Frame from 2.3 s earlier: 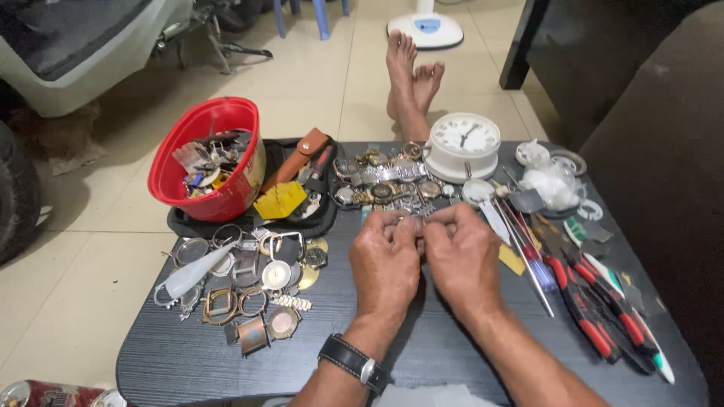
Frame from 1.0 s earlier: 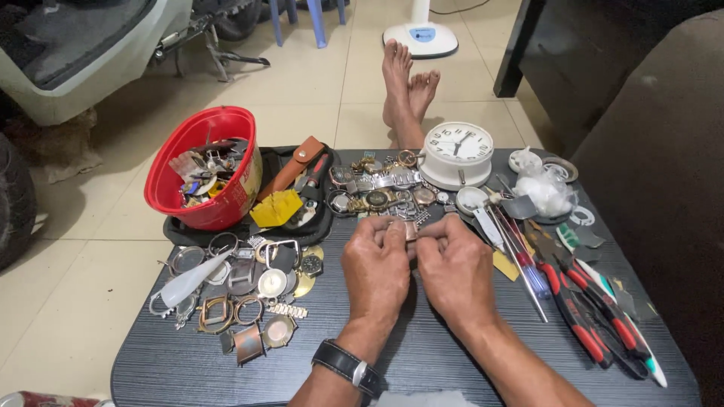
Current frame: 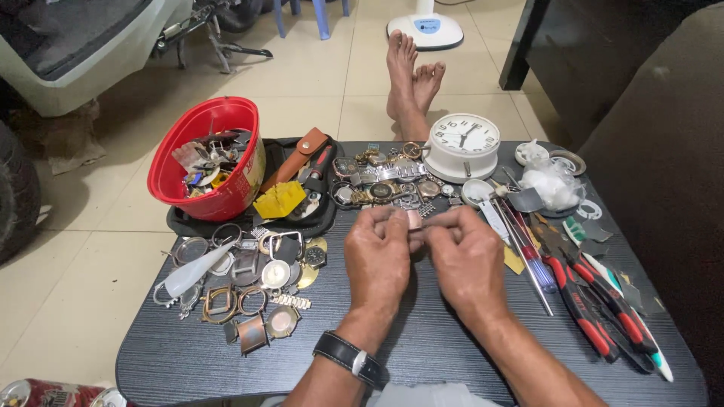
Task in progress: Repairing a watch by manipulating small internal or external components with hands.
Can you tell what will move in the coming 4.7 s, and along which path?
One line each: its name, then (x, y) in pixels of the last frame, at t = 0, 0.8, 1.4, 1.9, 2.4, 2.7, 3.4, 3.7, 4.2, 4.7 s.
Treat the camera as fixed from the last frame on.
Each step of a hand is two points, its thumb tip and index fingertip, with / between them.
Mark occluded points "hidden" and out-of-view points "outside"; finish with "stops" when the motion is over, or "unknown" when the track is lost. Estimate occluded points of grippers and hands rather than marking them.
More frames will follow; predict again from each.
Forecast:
small rose-gold rectangular watch case: (412, 219) (414, 225) (418, 225) (416, 224) (417, 221) (417, 226) (413, 221) (417, 221) (428, 216) (415, 217)
left hand: (396, 214)/(399, 211) (401, 219)/(406, 210) (405, 221)/(412, 212) (406, 221)/(412, 211) (406, 219)/(410, 209) (406, 222)/(411, 212) (400, 218)/(401, 210) (410, 218)/(405, 216) (423, 219)/(433, 221) (408, 216)/(421, 221)
right hand: (432, 235)/(422, 226) (434, 238)/(422, 230) (429, 239)/(420, 233) (431, 239)/(421, 231) (428, 238)/(416, 232) (435, 236)/(423, 229) (443, 232)/(433, 221) (433, 235)/(423, 225) (436, 232)/(430, 212) (430, 241)/(424, 232)

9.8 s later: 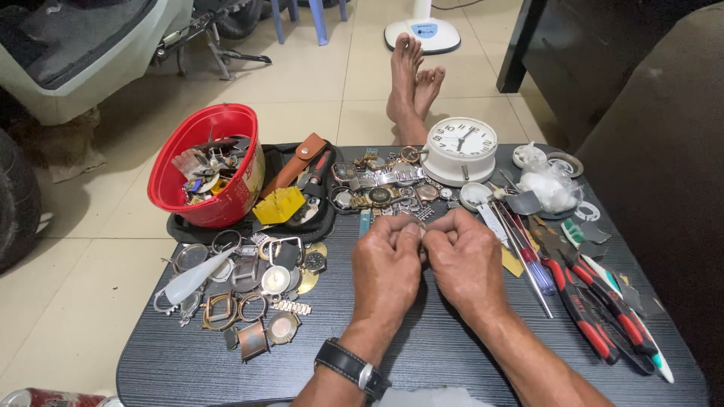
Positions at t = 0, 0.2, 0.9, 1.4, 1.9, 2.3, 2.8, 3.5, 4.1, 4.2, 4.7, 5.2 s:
left hand: (410, 230)/(417, 224) (405, 226)/(412, 220) (405, 223)/(410, 217) (406, 224)/(410, 218) (401, 219)/(403, 213) (399, 221)/(402, 212) (401, 223)/(404, 214) (401, 223)/(402, 213) (404, 224)/(404, 214) (401, 222)/(405, 212) stops
right hand: (430, 242)/(423, 235) (432, 246)/(423, 240) (433, 246)/(425, 241) (431, 245)/(424, 240) (431, 249)/(422, 243) (430, 248)/(417, 247) (421, 253)/(411, 247) (423, 246)/(413, 241) (421, 248)/(416, 250) (420, 248)/(409, 243) (424, 243)/(417, 235) (420, 249)/(407, 243)

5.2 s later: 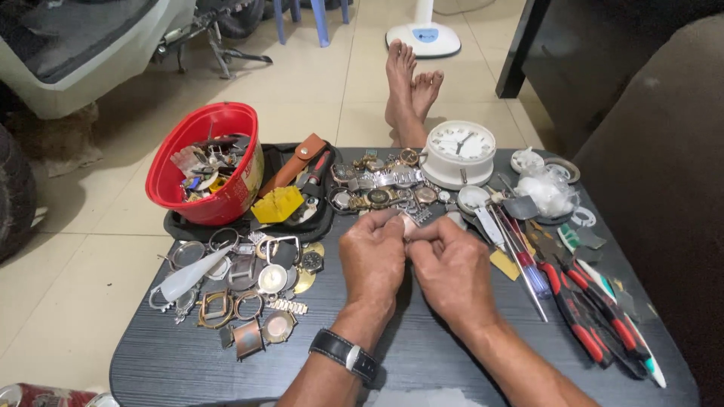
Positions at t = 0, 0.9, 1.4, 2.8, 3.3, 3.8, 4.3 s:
right hand: (417, 249)/(404, 243) (421, 243)/(409, 243) (423, 244)/(412, 238) (424, 238)/(414, 230) (423, 245)/(415, 237) (423, 248)/(411, 243) (420, 243)/(410, 241)

